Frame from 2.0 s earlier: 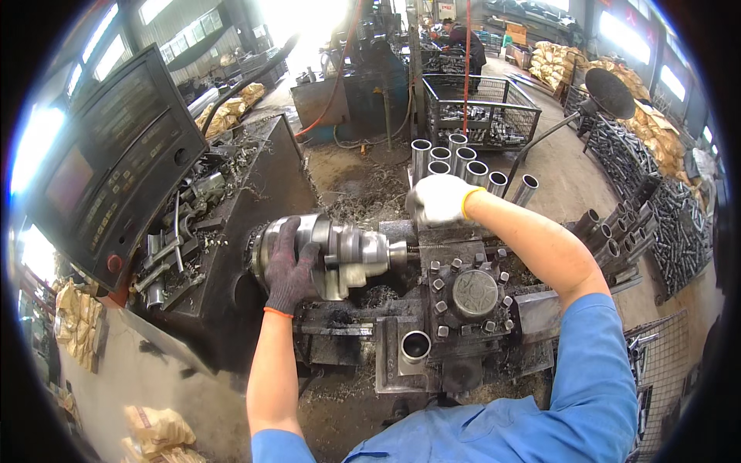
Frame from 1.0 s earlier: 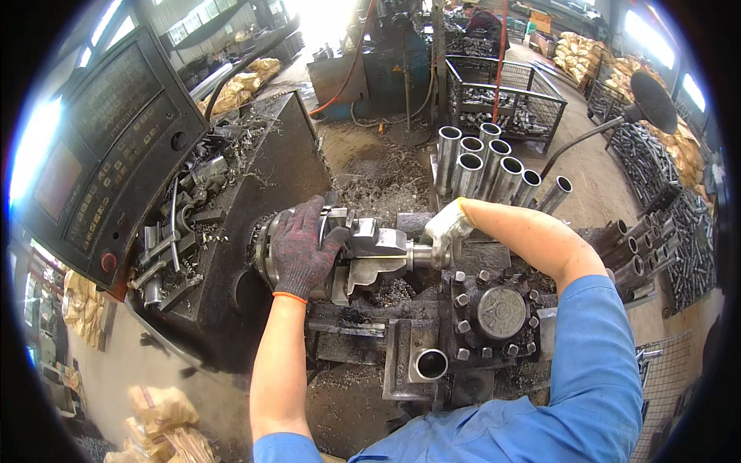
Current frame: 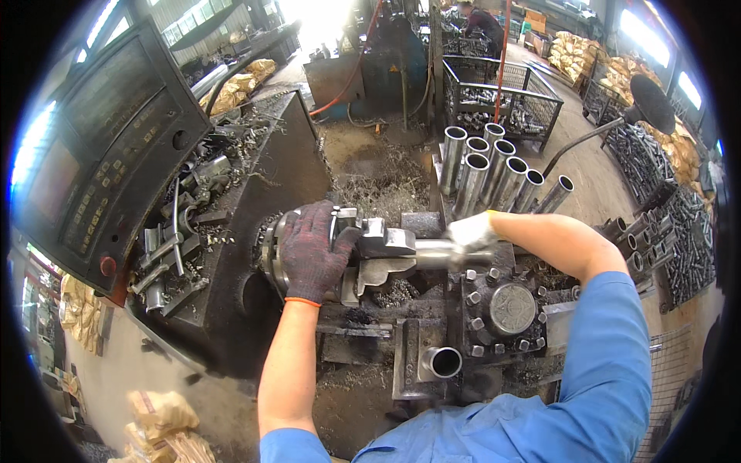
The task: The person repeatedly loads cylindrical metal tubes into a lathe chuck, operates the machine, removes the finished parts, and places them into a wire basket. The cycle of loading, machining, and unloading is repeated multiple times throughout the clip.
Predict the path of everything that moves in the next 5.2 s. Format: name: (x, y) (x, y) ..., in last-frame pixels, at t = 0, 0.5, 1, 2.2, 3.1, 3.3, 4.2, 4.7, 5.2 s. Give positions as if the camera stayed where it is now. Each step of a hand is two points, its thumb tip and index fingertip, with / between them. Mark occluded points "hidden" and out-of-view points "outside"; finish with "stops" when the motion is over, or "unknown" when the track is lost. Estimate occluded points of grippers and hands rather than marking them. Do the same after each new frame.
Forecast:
flared steel tube: (446, 252) (455, 343) (425, 401) (500, 390) stops
flared steel tube: (440, 362) (440, 362) (440, 362) (357, 371) (429, 250) (428, 253) (421, 251) (426, 243) (426, 243)
split steel clamping sleeve: (432, 253) (444, 369) (410, 401) (386, 376) (427, 252) (425, 253) (395, 249) stops
left hand: (354, 233)/(330, 207) (402, 372)/(375, 306) (370, 378)/(386, 370) (311, 341)/(350, 332) (343, 363)/(345, 358) (300, 381)/(306, 380) (248, 390)/(260, 393) (155, 256)/(126, 236) (345, 394)/(337, 379)
right hand: (446, 268)/(445, 263) (456, 394)/(481, 336) (417, 419)/(439, 387) (402, 390)/(415, 358) (454, 272)/(447, 244) (445, 274)/(440, 245) (438, 259)/(436, 217) (583, 325)/(589, 305) (544, 386)/(548, 365)

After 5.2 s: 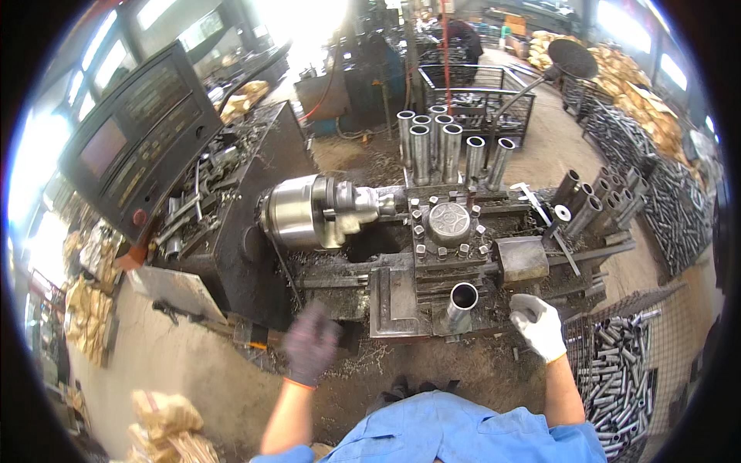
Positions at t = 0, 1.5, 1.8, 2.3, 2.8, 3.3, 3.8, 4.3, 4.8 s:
left hand: (326, 327)/(319, 313) outside outside unknown

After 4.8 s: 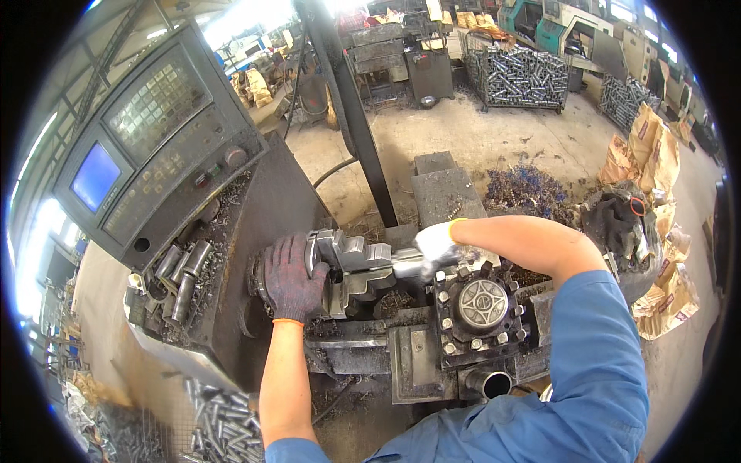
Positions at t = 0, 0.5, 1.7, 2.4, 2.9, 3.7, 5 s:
flared steel tube: (489, 383) (489, 383) (489, 383) (384, 409) (349, 315) (412, 258) (389, 268)
flared steel tube: (411, 263) (473, 164) (477, 416) hidden hidden hidden hidden
split steel clamping sleeve: (405, 264) (471, 184) (409, 384) (392, 401) (344, 335) (379, 268) hidden
left hand: (318, 269)/(298, 235) (381, 280)/(331, 222) (376, 362)/(398, 361) (373, 379)/(395, 382) (319, 344)/(332, 307) (259, 416)/(275, 419) (296, 351)/(281, 340)
right hand: (429, 279)/(436, 261) (442, 217)/(445, 155) (487, 441)/(495, 423) (420, 396)/(425, 374) (367, 353)/(377, 303) (432, 276)/(436, 261) (419, 414)/(406, 402)

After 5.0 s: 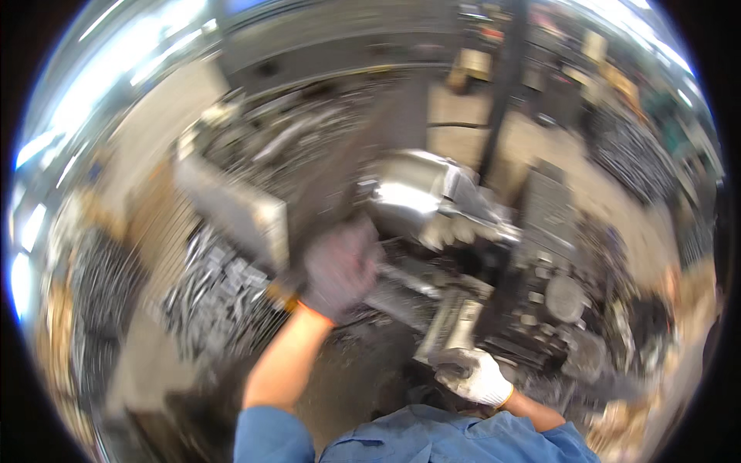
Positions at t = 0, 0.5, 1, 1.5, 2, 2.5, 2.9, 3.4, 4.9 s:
flared steel tube: hidden hidden hidden hidden hidden (221, 321) (212, 329) (165, 386) hidden
flared steel tube: hidden hidden hidden hidden hidden (210, 318) (205, 328) (161, 387) outside
left hand: (363, 257)/(355, 237) outside outside (172, 427)/(159, 428) (147, 387)/(141, 389) (148, 394)/(141, 395) (149, 386)/(141, 387) (167, 396)/(159, 387) unknown
right hand: (439, 378)/(434, 361) (291, 438)/(288, 431) outside (226, 391)/(229, 390) (212, 315)/(213, 311) (212, 319)/(216, 315) (208, 329)/(211, 321) (167, 384)/(165, 383) unknown

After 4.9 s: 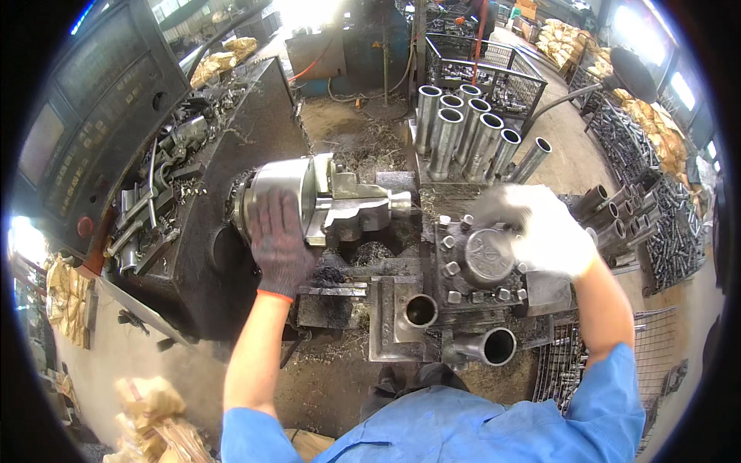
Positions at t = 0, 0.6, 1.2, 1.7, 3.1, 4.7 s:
flared steel tube: (396, 203) (398, 201) (391, 202) (381, 200) (402, 368) (482, 345)
flared steel tube: (417, 315) (417, 315) (391, 307) (377, 294) (415, 310) (415, 310)
flared steel tube: (484, 346) (484, 346) (484, 346) (484, 346) (484, 346) (344, 333)
split steel clamping sleeve: (365, 204) (365, 204) (365, 204) (365, 204) (362, 361) (351, 337)
steel lathe chuck: (285, 203) (310, 220) (287, 208) stops
left hand: (317, 233)/(288, 190) (319, 198)/(311, 151) (411, 316)/(391, 277) (404, 302)/(387, 279) (347, 338)/(359, 337) (292, 323)/(329, 302)
right hand: (493, 244)/(481, 229) (413, 215)/(406, 198) (397, 224)/(401, 207) (394, 226)/(399, 222) (414, 406)/(410, 378) (361, 368)/(380, 329)

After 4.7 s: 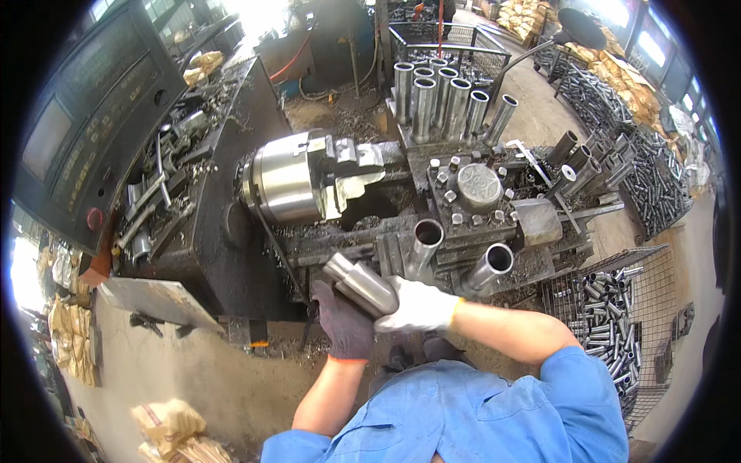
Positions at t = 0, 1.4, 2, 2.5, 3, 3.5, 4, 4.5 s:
flared steel tube: (489, 267) (489, 267) (489, 267) (489, 267) (478, 279) outside hidden hidden
flared steel tube: (361, 284) (391, 167) (393, 162) (393, 162) (393, 162) hidden hidden hidden
split steel clamping sleeve: (368, 289) (367, 166) (367, 166) (367, 166) (367, 166) hidden hidden hidden
left hand: (311, 283)/(341, 261) (242, 364)/(256, 366) (175, 294)/(153, 281) (177, 208)/(146, 185) (404, 404)/(391, 398) outside outside outside
right hand: (383, 315)/(393, 280) (399, 181)/(389, 165) (525, 193)/(526, 175) (535, 276)/(536, 259) (464, 293)/(462, 264) outside outside unknown

